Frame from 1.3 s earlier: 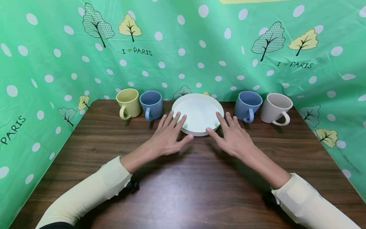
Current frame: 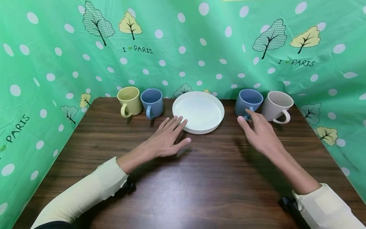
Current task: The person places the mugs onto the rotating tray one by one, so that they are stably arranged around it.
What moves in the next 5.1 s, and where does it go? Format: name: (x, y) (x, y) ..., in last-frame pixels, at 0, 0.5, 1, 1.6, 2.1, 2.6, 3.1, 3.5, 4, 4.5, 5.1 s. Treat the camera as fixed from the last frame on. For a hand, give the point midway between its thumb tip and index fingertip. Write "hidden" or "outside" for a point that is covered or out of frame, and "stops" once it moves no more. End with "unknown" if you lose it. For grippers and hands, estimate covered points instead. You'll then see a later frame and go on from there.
blue mug: (249, 103) (249, 103) (249, 103) (249, 103) (245, 104) (241, 101) (234, 99) (221, 101) (210, 107) (200, 113) (198, 115)
right hand: (249, 112) (259, 111) (253, 111) (253, 113) (254, 113) (253, 113) (248, 111) (238, 113) (229, 117) (223, 121) (222, 121)

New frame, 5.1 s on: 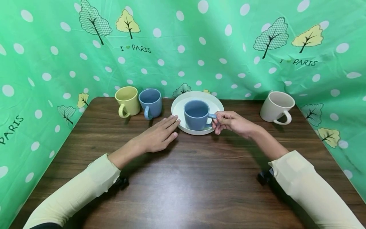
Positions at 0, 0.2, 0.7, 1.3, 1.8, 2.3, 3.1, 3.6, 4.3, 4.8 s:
left hand: (184, 128) (183, 127) (183, 127) (182, 127) (185, 132) (190, 137) (192, 140) (195, 142) (196, 143) unknown
right hand: (222, 121) (222, 122) (220, 118) (242, 111) (263, 111) (280, 111) (303, 112) unknown

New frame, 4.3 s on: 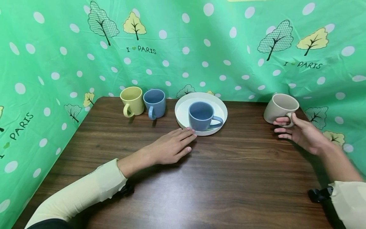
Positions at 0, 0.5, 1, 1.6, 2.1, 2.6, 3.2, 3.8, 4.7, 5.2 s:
blue mug: (201, 116) (201, 116) (201, 116) (199, 116) (197, 115) (197, 116) (196, 115) (193, 114) stops
light gray mug: (281, 109) (281, 109) (278, 109) (274, 108) (266, 108) (258, 105) (247, 103) (236, 102) (220, 106) (216, 109)
right hand: (291, 118) (290, 120) (289, 121) (285, 120) (278, 120) (272, 119) (261, 117) (250, 115) (236, 118) (232, 118)

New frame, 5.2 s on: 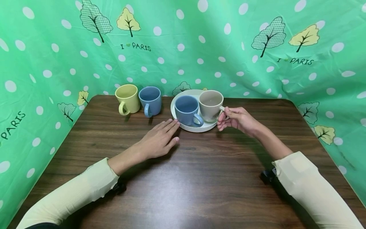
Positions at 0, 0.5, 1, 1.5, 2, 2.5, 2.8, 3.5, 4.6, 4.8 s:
blue mug: (187, 110) (187, 110) (187, 110) (186, 109) (184, 108) (183, 107) (182, 107) stops
light gray mug: (211, 106) (210, 106) (210, 104) (211, 104) (209, 107) (207, 110) (206, 112) (202, 113) stops
right hand: (227, 115) (227, 114) (231, 105) (231, 101) (228, 102) (227, 105) (225, 105) (222, 107) (226, 102) (229, 102)

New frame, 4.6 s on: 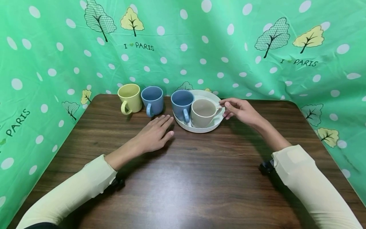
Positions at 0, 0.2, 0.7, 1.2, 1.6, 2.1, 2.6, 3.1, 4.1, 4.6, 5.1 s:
blue mug: (182, 104) (182, 104) (182, 104) (182, 104) (182, 104) (182, 104) (182, 101) (182, 98) (182, 93) stops
light gray mug: (204, 113) (204, 113) (204, 113) (204, 113) (204, 113) (204, 113) (200, 112) (197, 111) (192, 110) (190, 110) (188, 108)
left hand: (178, 125) (176, 125) (173, 123) (168, 121) (162, 120) (154, 121) (146, 120) (136, 115) (128, 108) (132, 105) (135, 105)
right hand: (228, 103) (232, 103) (232, 101) (228, 99) (226, 99) (227, 101) (229, 104) (229, 108) (230, 114) (230, 116) (230, 119)

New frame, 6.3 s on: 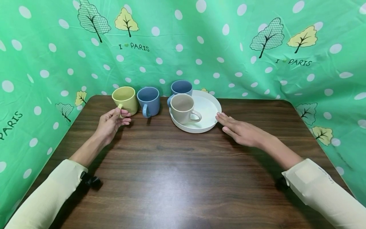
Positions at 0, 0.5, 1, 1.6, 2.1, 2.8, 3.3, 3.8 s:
blue mug: (181, 89) (185, 88) (189, 89) (193, 89) (196, 90) stops
light gray mug: (182, 108) (181, 106) (179, 104) (178, 101) (179, 98) stops
yellow mug: (125, 101) (123, 103) (123, 105) (124, 109) (125, 111) (126, 114) (129, 116) (131, 118)
left hand: (128, 110) (126, 113) (125, 116) (126, 122) (125, 125) (127, 128) (129, 132) (129, 136)
right hand: (225, 123) (223, 127) (217, 134) (210, 138) (205, 138) (220, 122) unknown

